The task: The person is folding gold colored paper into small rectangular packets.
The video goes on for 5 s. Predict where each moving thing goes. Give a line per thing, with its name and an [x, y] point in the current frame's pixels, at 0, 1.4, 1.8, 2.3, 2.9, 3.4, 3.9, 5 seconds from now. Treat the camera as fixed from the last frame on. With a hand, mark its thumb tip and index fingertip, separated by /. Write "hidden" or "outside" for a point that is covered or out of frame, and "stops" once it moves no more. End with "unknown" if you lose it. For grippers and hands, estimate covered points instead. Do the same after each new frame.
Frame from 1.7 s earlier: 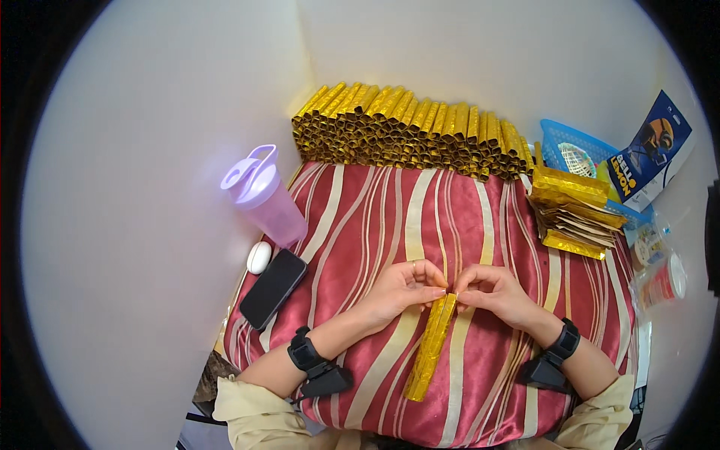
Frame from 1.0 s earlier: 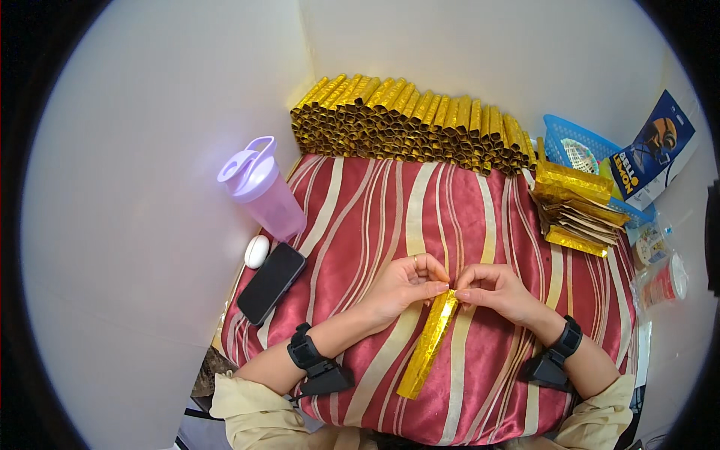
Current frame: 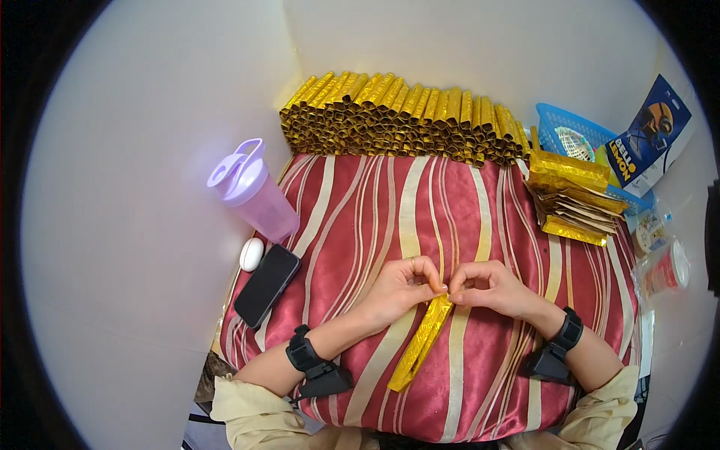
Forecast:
folded gold paper tube: [421, 342] [441, 257] [439, 266] [426, 291] [428, 294] [442, 262] [443, 260] [359, 116]
left hand: [442, 289]/[437, 289] [426, 274]/[438, 246] [431, 284]/[440, 248] [440, 294]/[448, 246] [441, 300]/[452, 250] [431, 281]/[440, 248] [422, 267]/[435, 250] [340, 143]/[338, 131]
right hand: [451, 298]/[449, 297] [478, 251]/[470, 229] [478, 251]/[471, 242] [466, 269]/[459, 249] [465, 268]/[459, 251] [474, 248]/[469, 238] [478, 243]/[472, 237] [485, 231]/[478, 220]

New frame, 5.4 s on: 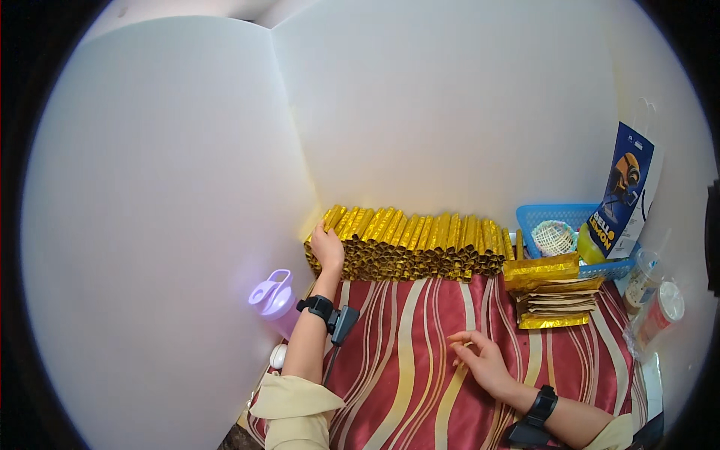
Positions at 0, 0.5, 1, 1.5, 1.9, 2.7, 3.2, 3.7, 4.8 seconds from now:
gold foil paper sheet: hidden hidden hidden hidden [537, 272] [437, 326] [416, 351] [415, 349] [429, 364]
brown-backed paper sheet: hidden hidden hidden hidden hidden hidden [444, 330] [492, 283] [493, 284]
left hand: [330, 229]/[322, 221] [331, 227]/[312, 227] [344, 228]/[318, 242] [364, 221]/[336, 214] [507, 261]/[512, 247] [408, 358]/[419, 352] [402, 360]/[383, 366] [412, 379]/[400, 375] [407, 383]/[401, 380]
right hand: [455, 347]/[449, 340] [450, 353]/[444, 346] [447, 357]/[441, 350] [433, 366]/[427, 362] [427, 377]/[420, 376] [429, 384]/[423, 379] [446, 367]/[444, 329] [511, 315]/[506, 291] [458, 372]/[460, 362]

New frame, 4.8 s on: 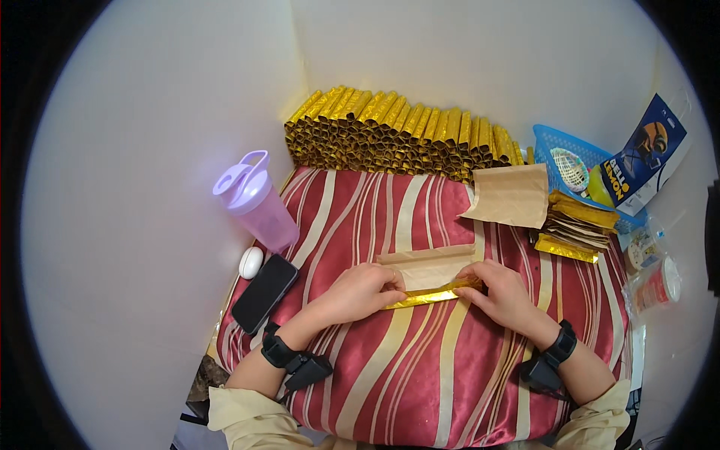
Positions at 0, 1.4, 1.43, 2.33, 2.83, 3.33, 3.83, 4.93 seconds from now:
gold foil paper sheet: [429, 277] [431, 281] [430, 281] [434, 279] [443, 279] [450, 311] [437, 308] [442, 288]
left hand: [403, 298]/[394, 293] [400, 309]/[396, 288] [400, 309]/[396, 288] [394, 298]/[402, 297] [420, 315]/[415, 272] [418, 327]/[437, 295] [404, 309]/[430, 294] [420, 318]/[427, 288]
right hand: [461, 290]/[464, 278] [454, 299]/[457, 278] [455, 299]/[457, 277] [459, 313]/[452, 304] [447, 332]/[436, 327] [453, 303]/[447, 280] [450, 309]/[444, 271] [461, 295]/[463, 276]

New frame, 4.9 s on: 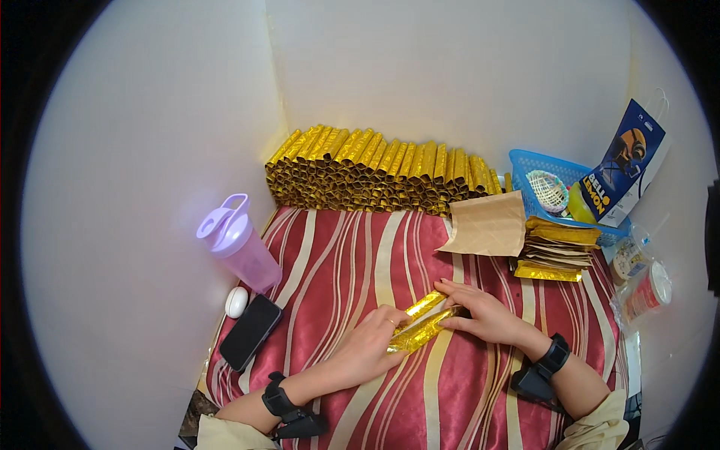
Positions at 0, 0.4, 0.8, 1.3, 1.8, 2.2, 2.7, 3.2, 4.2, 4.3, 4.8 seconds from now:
left hand: [403, 352]/[408, 323] [403, 347]/[404, 331] [405, 351]/[392, 348] [406, 353]/[407, 335] [397, 358]/[417, 337] [390, 357]/[416, 342] [404, 353]/[425, 339] [404, 354]/[430, 337] [391, 344]/[399, 337] [389, 342]/[396, 335] [385, 351]/[391, 342]
right hand: [443, 327]/[444, 308] [441, 319]/[441, 297] [441, 319]/[449, 306] [446, 325]/[454, 312] [442, 324]/[452, 311] [441, 321]/[454, 307] [441, 320]/[453, 305] [451, 314]/[457, 295] [421, 402]/[401, 353] [422, 404]/[397, 358] [422, 412]/[398, 362]

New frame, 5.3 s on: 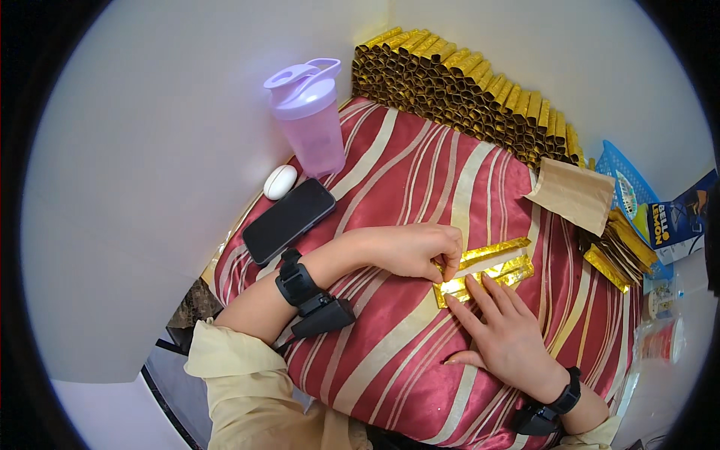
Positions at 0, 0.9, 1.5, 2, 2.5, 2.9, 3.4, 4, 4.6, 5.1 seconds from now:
gold foil paper sheet: [483, 270] [483, 269] [484, 268] [475, 271] [482, 271] [486, 270] [486, 279] [490, 247] [482, 248] [484, 250]
left hand: [438, 284]/[447, 277] [436, 282]/[438, 276] [430, 295]/[434, 280] [429, 296]/[447, 286] [432, 292]/[468, 304] [434, 295]/[464, 303] [424, 285]/[448, 297] [432, 278]/[441, 261] [447, 255]/[464, 241] [448, 261]/[462, 223]
right hand: [449, 361]/[454, 298] [443, 363]/[442, 300] [451, 367]/[460, 292] [496, 336]/[516, 264] [489, 349]/[506, 276] [488, 353]/[499, 281] [492, 353]/[523, 295] [496, 311]/[528, 257] [461, 302]/[489, 239] [475, 290]/[512, 236]

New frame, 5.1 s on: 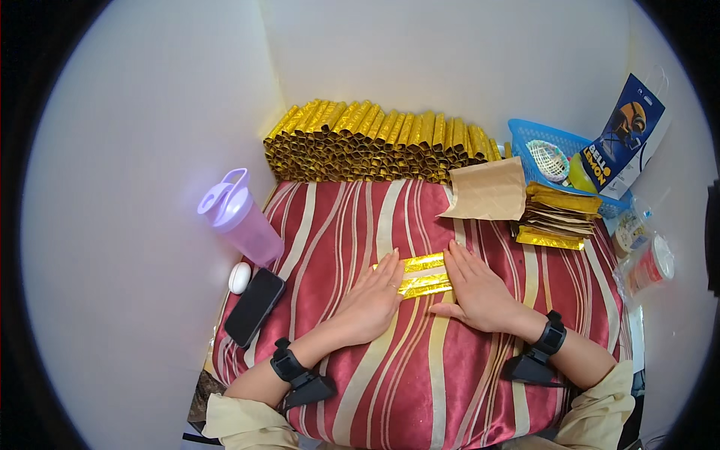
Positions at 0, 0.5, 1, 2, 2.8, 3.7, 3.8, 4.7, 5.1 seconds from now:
gold foil paper sheet: [424, 276] [416, 277] [415, 274] [423, 274] [419, 301] [421, 297] stops
left hand: [396, 297]/[397, 260] [408, 312]/[401, 263] [412, 291]/[404, 252] [398, 294]/[389, 253] [404, 304]/[393, 282] [407, 335]/[414, 289] [407, 336]/[411, 300] [406, 347]/[398, 333] [405, 342]/[396, 334]
right hand: [428, 312]/[447, 252] [413, 331]/[421, 262] [412, 332]/[419, 261] [440, 313]/[449, 252] [439, 333]/[448, 318] [438, 326]/[438, 294] [439, 323]/[443, 297] [440, 345]/[443, 323] [441, 337]/[445, 326]

